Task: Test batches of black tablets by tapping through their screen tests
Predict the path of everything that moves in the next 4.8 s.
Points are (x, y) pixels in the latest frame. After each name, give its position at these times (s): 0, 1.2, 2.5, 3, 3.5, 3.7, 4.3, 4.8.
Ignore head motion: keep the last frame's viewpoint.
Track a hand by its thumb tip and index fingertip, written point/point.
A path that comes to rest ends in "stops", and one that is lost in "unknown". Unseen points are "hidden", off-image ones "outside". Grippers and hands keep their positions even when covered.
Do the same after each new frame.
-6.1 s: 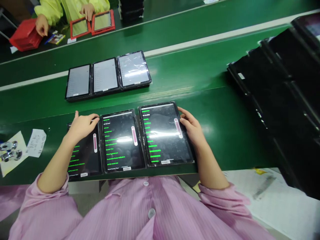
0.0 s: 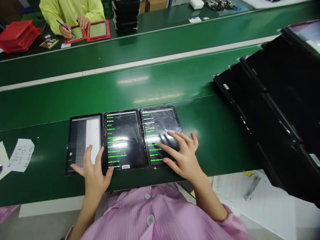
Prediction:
tray of three black tablets: (123, 140) (123, 140) (125, 143) (126, 150) stops
left hand: (110, 164)/(102, 148) (116, 162)/(109, 148) (58, 163)/(61, 154) (112, 163)/(107, 148) (121, 158)/(122, 147) (118, 157)/(119, 145) (71, 160)/(73, 153) (68, 153)/(73, 145)
right hand: (164, 156)/(158, 145) (168, 156)/(159, 154) (195, 138)/(182, 137) (168, 159)/(167, 142) (187, 152)/(182, 142) (188, 151)/(180, 151) (197, 147)/(193, 146) (169, 145)/(165, 145)

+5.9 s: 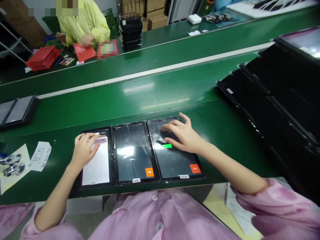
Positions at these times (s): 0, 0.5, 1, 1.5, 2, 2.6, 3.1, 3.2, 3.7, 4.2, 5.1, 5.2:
left hand: (99, 143)/(100, 137) (101, 140)/(102, 133) (103, 128)/(103, 127) (113, 123)/(113, 121) (134, 120)/(131, 127) (146, 125)/(145, 122) (140, 124)/(143, 114) (139, 125)/(142, 113) (106, 131)/(109, 125) (90, 172)/(99, 165) (96, 164)/(101, 147) (98, 153)/(102, 141)
right hand: (163, 135)/(160, 125) (144, 136)/(142, 124) (142, 137)/(139, 127) (179, 118)/(173, 123) (184, 107)/(172, 112) (180, 110)/(172, 117) (171, 119)/(170, 111) (170, 122)/(171, 109) (175, 116)/(174, 109) (151, 180)/(145, 160) (152, 165)/(147, 147) (150, 164)/(146, 148)

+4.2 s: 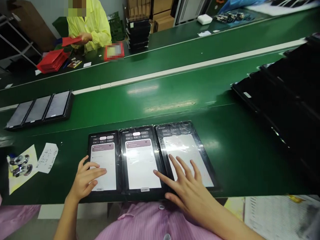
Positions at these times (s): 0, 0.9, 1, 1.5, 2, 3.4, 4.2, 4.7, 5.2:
left hand: (97, 178)/(106, 170) (103, 170)/(108, 151) (105, 158)/(109, 145) (118, 137)/(119, 130) (117, 142)/(117, 131) (129, 133)/(129, 126) (148, 143)/(154, 137) (147, 143)/(152, 132) (84, 181)/(83, 174)
right hand: (161, 191)/(155, 168) (162, 174)/(157, 154) (160, 172)/(155, 154) (191, 162)/(186, 151) (199, 140)/(198, 137) (199, 138)/(196, 133) stops

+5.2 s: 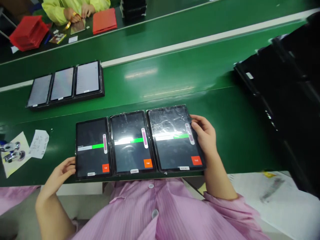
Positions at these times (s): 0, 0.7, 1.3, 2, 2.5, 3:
left hand: (77, 164)/(76, 158) (80, 167)/(77, 166) (75, 164)/(70, 161) (111, 174)/(114, 163) (106, 119)/(107, 118) (106, 122)/(104, 120)
right hand: (190, 122)/(190, 117) (189, 123)/(190, 118) (190, 123)/(190, 118) (200, 146)/(197, 137) (180, 154)/(173, 150) (189, 115)/(186, 110)

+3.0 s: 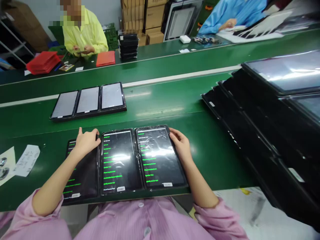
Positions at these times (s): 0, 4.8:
tray of three black tablets: (119, 161) (316, 71)
left hand: (98, 138)/(97, 135) (85, 179)/(81, 162)
right hand: (169, 134)/(168, 130) (156, 181)/(157, 161)

